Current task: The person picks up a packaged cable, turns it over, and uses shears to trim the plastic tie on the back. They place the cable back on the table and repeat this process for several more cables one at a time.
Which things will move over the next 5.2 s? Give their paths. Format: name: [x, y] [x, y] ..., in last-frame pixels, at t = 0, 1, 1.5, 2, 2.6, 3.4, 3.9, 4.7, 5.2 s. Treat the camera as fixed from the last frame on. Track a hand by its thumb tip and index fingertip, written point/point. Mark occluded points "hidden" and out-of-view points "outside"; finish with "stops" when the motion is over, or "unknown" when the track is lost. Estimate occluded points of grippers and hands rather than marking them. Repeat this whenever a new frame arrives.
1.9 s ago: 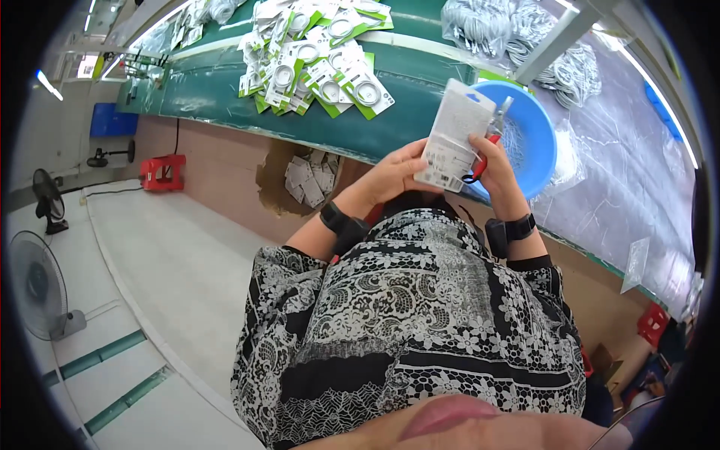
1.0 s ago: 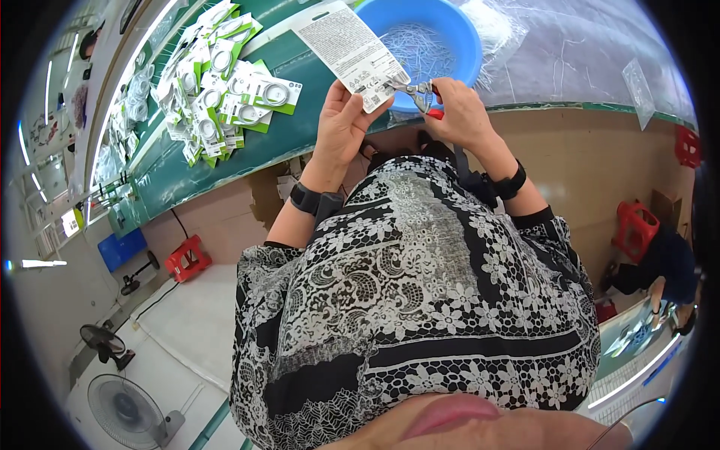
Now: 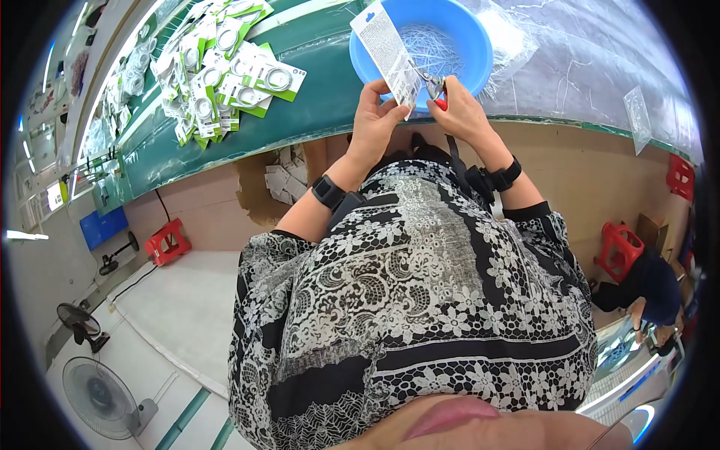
red-handled shears: [435, 90] [425, 101] [422, 107] [446, 109] [423, 95] [426, 87] [411, 69] [408, 60] [419, 82]
green and white cable package: [387, 56] [394, 66] [401, 74] [404, 71] [357, 49] [355, 63] [355, 68] [357, 81] [350, 78]
left hand: [406, 106]/[394, 83] [409, 111]/[399, 86] [398, 93]/[399, 86] [401, 85]/[405, 82] [364, 70]/[361, 58] [375, 81]/[366, 65] [381, 84]/[377, 65] [375, 91]/[378, 74] [361, 87]/[366, 71]
right hand: [431, 99]/[447, 91] [423, 110]/[436, 100] [413, 122]/[410, 111] [441, 118]/[440, 117] [432, 106]/[445, 95] [441, 96]/[446, 85] [410, 80]/[418, 67] [398, 71]/[411, 61] [438, 86]/[435, 72]

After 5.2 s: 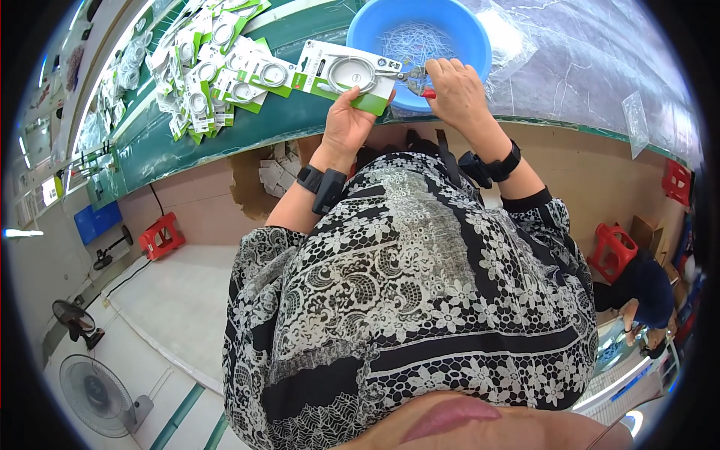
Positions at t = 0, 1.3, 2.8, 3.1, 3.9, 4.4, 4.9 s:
red-handled shears: [416, 81] [379, 69] [406, 76] [418, 91] [438, 107] [441, 100] [433, 98]
green and white cable package: [347, 75] [323, 90] hidden hidden hidden hidden hidden
green and white cable package: [271, 73] [271, 73] [300, 71] [330, 71] [373, 88] [384, 88] [388, 87]
left hand: [358, 86]/[363, 69] [344, 101]/[345, 88] [303, 62]/[313, 49] [336, 57]/[349, 39] [371, 64]/[388, 49] [383, 64]/[393, 53] [394, 67]/[406, 58]
right hand: [436, 86]/[433, 72] [384, 77]/[385, 64] [401, 89]/[407, 74] [427, 109]/[432, 81] [443, 127]/[445, 98] [442, 118]/[450, 90] [433, 113]/[443, 86]

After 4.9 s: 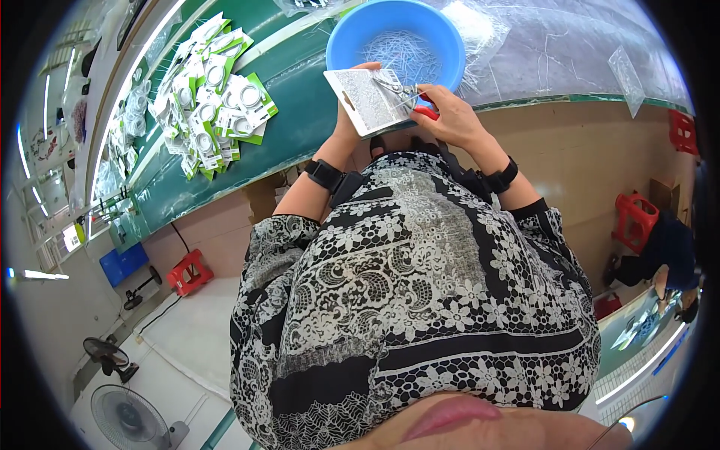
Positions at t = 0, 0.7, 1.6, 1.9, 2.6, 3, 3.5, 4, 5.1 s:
red-handled shears: [412, 100] [419, 117] [417, 98] [413, 95] [378, 80] [442, 38] [433, 64] [403, 87] [419, 111]
green and white cable package: [368, 99] [358, 98] [344, 66] [343, 74] [327, 98] [248, 219] hidden hidden hidden
green and white cable package: [251, 97] [251, 97] [251, 97] [251, 97] [251, 97] [251, 97] [255, 97] [273, 84] [376, 96]
left hand: [367, 79]/[377, 68] [355, 76]/[359, 62] [351, 86]/[338, 75] [355, 87]/[346, 72] [335, 105]/[327, 93] [254, 217]/[247, 219] [258, 101]/[247, 103] [269, 81]/[272, 72] [368, 73]/[375, 63]
right hand: [413, 115]/[419, 87] [424, 134]/[423, 106] [428, 112]/[429, 83] [428, 109]/[427, 80] [378, 89]/[379, 73] [427, 47]/[440, 43] [418, 77]/[433, 68] [389, 98]/[402, 79] [416, 122]/[427, 104]

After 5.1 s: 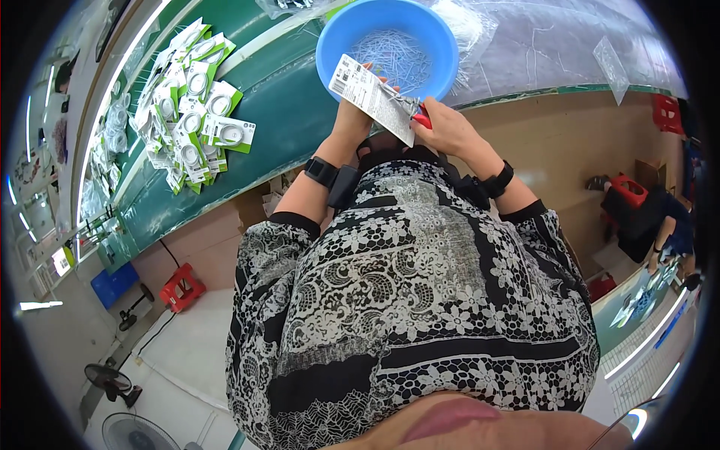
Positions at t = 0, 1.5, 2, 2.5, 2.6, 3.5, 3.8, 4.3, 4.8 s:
red-handled shears: [416, 111] [381, 99] [396, 107] [397, 90] [394, 85] [388, 69] [388, 68] [389, 68] [398, 55]
green and white cable package: [374, 98] [357, 76] [370, 76] [344, 57] [344, 59] [347, 60] [344, 62] [341, 58] [347, 66]
left hand: [365, 74]/[369, 63] [357, 59]/[365, 47] [367, 69]/[368, 55] [335, 60]/[331, 44] [335, 62]/[330, 42] [345, 68]/[340, 41] [341, 66]/[338, 41] [338, 62]/[333, 38] [344, 66]/[339, 41]
right hand: [414, 122]/[424, 104] [370, 109]/[391, 98] [378, 116]/[400, 113] [394, 106]/[416, 90] [390, 100]/[411, 82] [402, 86]/[410, 63] [402, 86]/[408, 66] [401, 83]/[410, 64] [384, 79]/[392, 63]

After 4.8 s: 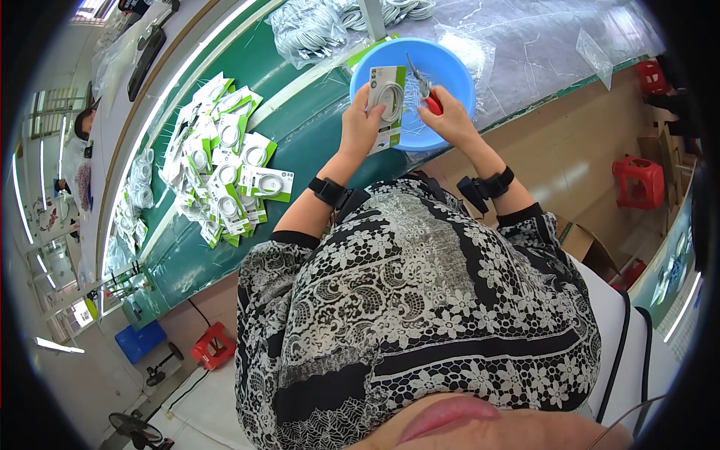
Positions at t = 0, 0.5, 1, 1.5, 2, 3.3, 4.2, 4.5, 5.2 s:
red-handled shears: [426, 91] [392, 81] [444, 72] [430, 90] [481, 87] [320, 161] [302, 134] [297, 133] [315, 167]
green and white cable package: [386, 106] [372, 106] [283, 277] hidden hidden hidden hidden hidden hidden
green and white cable package: [228, 206] [228, 206] [228, 206] [229, 204] [220, 207] [241, 180] [238, 181] [243, 177] [235, 174]
blue plastic basin: [412, 93] [412, 93] [412, 93] [412, 93] [428, 90] [311, 119] stops
left hand: [381, 106]/[374, 84] [365, 118]/[360, 94] [280, 276]/[267, 269] [256, 208]/[230, 209] [244, 212]/[214, 209] [254, 186]/[276, 150] [263, 202]/[284, 155] [272, 195]/[276, 150] [269, 187]/[263, 147]
right hand: [418, 114]/[422, 99] [386, 89]/[387, 76] [430, 81]/[439, 69] [430, 84]/[422, 93] [467, 98]/[484, 91] [322, 176]/[327, 154] [293, 154]/[292, 145] [287, 156]/[283, 149] [314, 178]/[314, 156]

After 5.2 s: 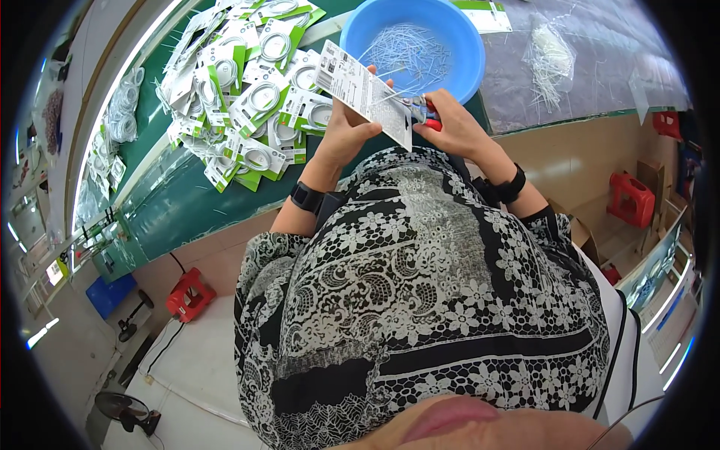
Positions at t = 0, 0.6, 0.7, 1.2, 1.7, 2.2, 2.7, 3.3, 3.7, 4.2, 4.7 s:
red-handled shears: [423, 112] [420, 112] [420, 114] [420, 107] [419, 111] [422, 121] [436, 108] [424, 86] [440, 75] [412, 56] [472, 47]
green and white cable package: [364, 94] [383, 102] [386, 101] [391, 104] [391, 101] [389, 97] [386, 86] [386, 84] [390, 84] [371, 94] [294, 244]
left hand: [382, 125]/[364, 69] [397, 124]/[376, 78] [398, 121]/[379, 79] [400, 121]/[391, 84] [399, 115]/[387, 82] [400, 112]/[383, 76] [382, 94]/[377, 76] [389, 100]/[378, 70] [388, 103]/[382, 73] [363, 119]/[359, 91] [280, 232]/[269, 225]
right hand: [419, 125]/[424, 98] [416, 124]/[423, 104] [415, 126]/[425, 114] [413, 116]/[424, 104] [415, 124]/[424, 114] [420, 132]/[426, 120] [427, 117]/[436, 115] [430, 99]/[442, 83] [437, 92]/[447, 78] [393, 63]/[397, 50] [452, 45]/[458, 37]

